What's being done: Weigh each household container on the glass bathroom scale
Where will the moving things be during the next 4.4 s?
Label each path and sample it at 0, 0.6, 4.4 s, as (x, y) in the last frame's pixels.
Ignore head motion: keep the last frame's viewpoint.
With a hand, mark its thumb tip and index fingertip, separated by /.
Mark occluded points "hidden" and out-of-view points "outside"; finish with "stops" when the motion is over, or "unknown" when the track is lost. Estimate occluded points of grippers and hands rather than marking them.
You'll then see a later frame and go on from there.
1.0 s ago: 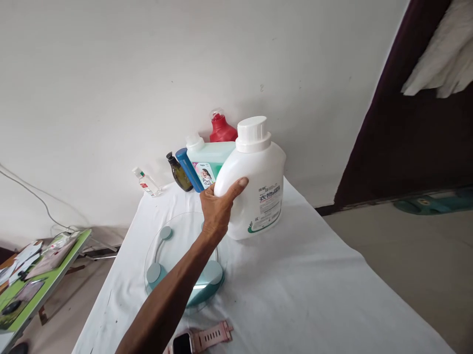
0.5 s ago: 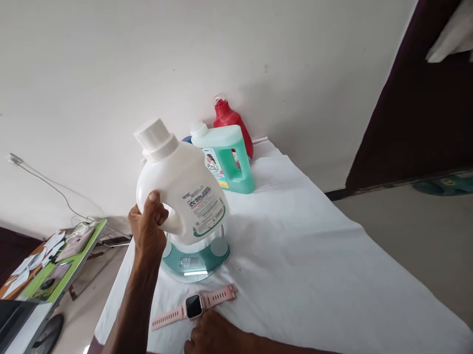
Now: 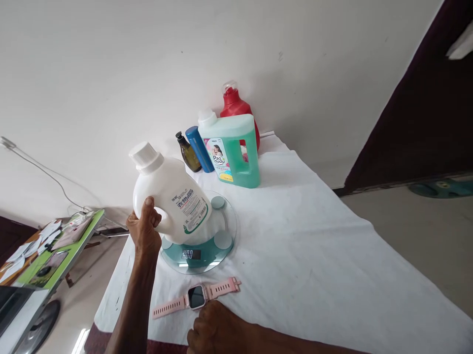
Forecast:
white detergent jug: (171, 200) (143, 159) (143, 159)
left hand: (151, 196)/(145, 218) (138, 221)/(145, 234) (249, 134)/(256, 155)

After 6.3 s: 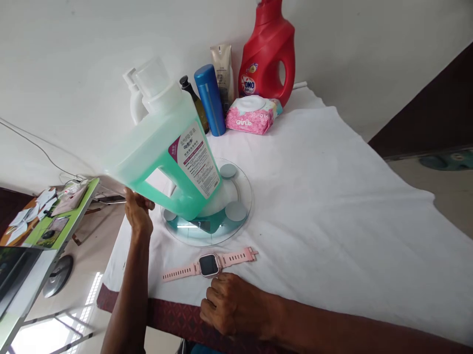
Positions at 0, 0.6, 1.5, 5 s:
pink smartwatch: (209, 265) (209, 265) (204, 253) (207, 262)
left hand: (122, 187)/(142, 203) (151, 192)/(151, 213) (116, 195)/(157, 192) (195, 86)/(191, 93)
right hand: (203, 303)/(215, 312) (204, 303)/(216, 312) (193, 302)/(203, 290) (201, 255)/(219, 264)

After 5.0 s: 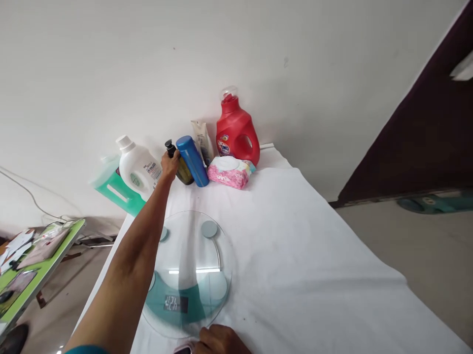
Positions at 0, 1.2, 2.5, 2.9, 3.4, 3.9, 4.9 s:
dark olive pump bottle: (181, 168) (157, 253) (158, 252) (117, 227) (133, 205) (127, 197) (117, 211)
blue plastic bottle: (193, 162) (193, 162) (193, 162) (193, 162) (193, 162) (193, 162) (158, 192)
left hand: (179, 148)/(176, 152) (123, 251)/(138, 232) (173, 259)/(159, 244) (136, 229)/(121, 225) (144, 203)/(132, 206) (153, 193)/(118, 186) (156, 186)/(143, 185)
right hand: (175, 348)/outside outside outside outside outside outside outside

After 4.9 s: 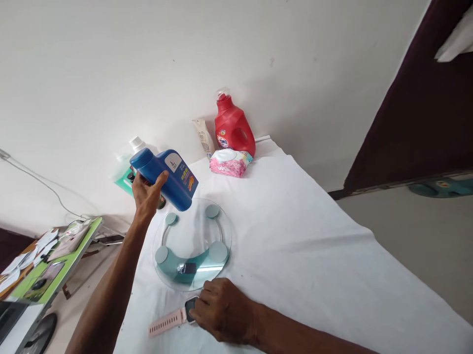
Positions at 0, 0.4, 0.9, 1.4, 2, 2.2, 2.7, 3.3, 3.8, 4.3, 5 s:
blue plastic bottle: (168, 178) (167, 215) (169, 219) (169, 219) (169, 219) (169, 217) (110, 215) (133, 217) stops
left hand: (166, 171)/(156, 172) (162, 214)/(152, 210) (137, 230)/(144, 216) (132, 237)/(141, 241) (138, 233)/(138, 226) (172, 223)/(153, 211) (103, 209)/(87, 216) (124, 212)/(117, 215) (126, 209)/(108, 209) (244, 165)/(219, 146) (240, 167)/(222, 150)
right hand: (194, 312)/(205, 317) (193, 306)/(205, 314) (193, 305)/(207, 318) (194, 304)/(208, 318) (194, 303)/(206, 316) (193, 303)/(205, 318) (193, 304)/(207, 318) (193, 303)/(204, 316) (197, 307)/(208, 318) (188, 309)/(203, 315) (183, 314)/(199, 313)

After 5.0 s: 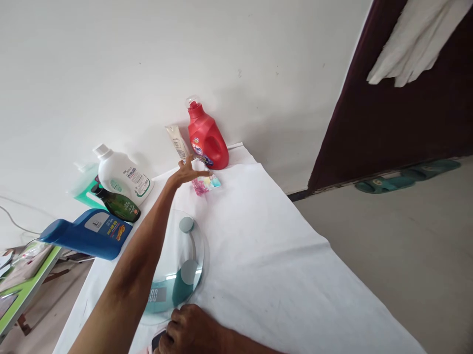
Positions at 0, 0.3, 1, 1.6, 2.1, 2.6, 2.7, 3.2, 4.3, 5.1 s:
pink wet wipes pack: (205, 180) (204, 181) (150, 242) (152, 253) (152, 253) (149, 240) (144, 237) (156, 193) (150, 199) (150, 199)
beige squeeze tube: (177, 142) (177, 142) (177, 142) (177, 142) (177, 142) (177, 142) (177, 142) (177, 142) (180, 149) (129, 232)
left hand: (211, 177)/(196, 159) (215, 181)/(193, 165) (142, 260)/(135, 225) (91, 265)/(107, 258) (84, 273)/(100, 260) (152, 256)/(132, 233) (145, 247)/(128, 228) (156, 200)/(143, 186) (186, 146)/(173, 143) (141, 234)/(123, 216)
right hand: (151, 350)/(168, 347) (161, 348)/(172, 353) (160, 343)/(174, 351) (155, 343)/(173, 350) (156, 342)/(173, 353) (160, 340)/(174, 353) (161, 340)/(175, 353) (163, 328)/(177, 348) unknown

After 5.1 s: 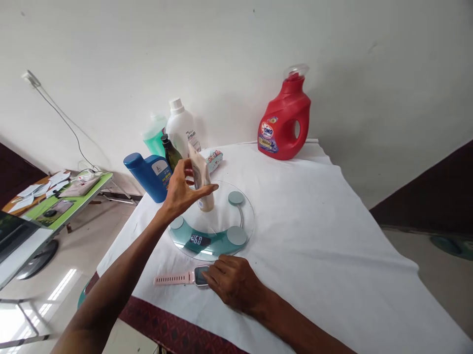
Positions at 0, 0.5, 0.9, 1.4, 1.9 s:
beige squeeze tube: (201, 179) (197, 178) (197, 178) (197, 178) (176, 160)
left hand: (214, 184)/(197, 164) (173, 197)/(170, 191) (163, 203)/(168, 209) (210, 201)/(185, 174) (192, 167)/(180, 159)

